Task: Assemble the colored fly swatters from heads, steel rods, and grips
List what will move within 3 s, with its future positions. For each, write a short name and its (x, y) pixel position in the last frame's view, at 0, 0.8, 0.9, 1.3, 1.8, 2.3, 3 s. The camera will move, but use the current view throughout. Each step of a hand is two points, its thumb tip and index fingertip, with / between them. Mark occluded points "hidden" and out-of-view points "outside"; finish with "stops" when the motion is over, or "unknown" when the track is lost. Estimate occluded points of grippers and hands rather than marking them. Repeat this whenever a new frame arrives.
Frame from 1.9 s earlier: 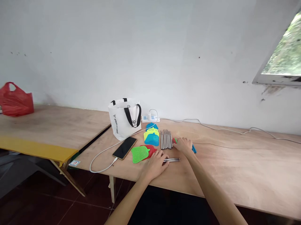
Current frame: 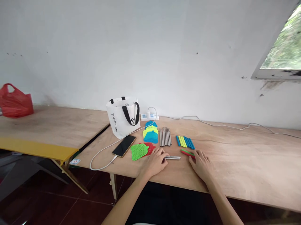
red grip: (187, 154) (183, 159) (183, 159) (183, 158) (183, 158) (186, 158) (185, 158)
right hand: (191, 157)/(190, 154) (183, 160)/(181, 162) (183, 160)/(181, 163) (183, 160)/(181, 163) (182, 159)/(181, 162) (185, 157)/(184, 156) (186, 158)/(182, 157)

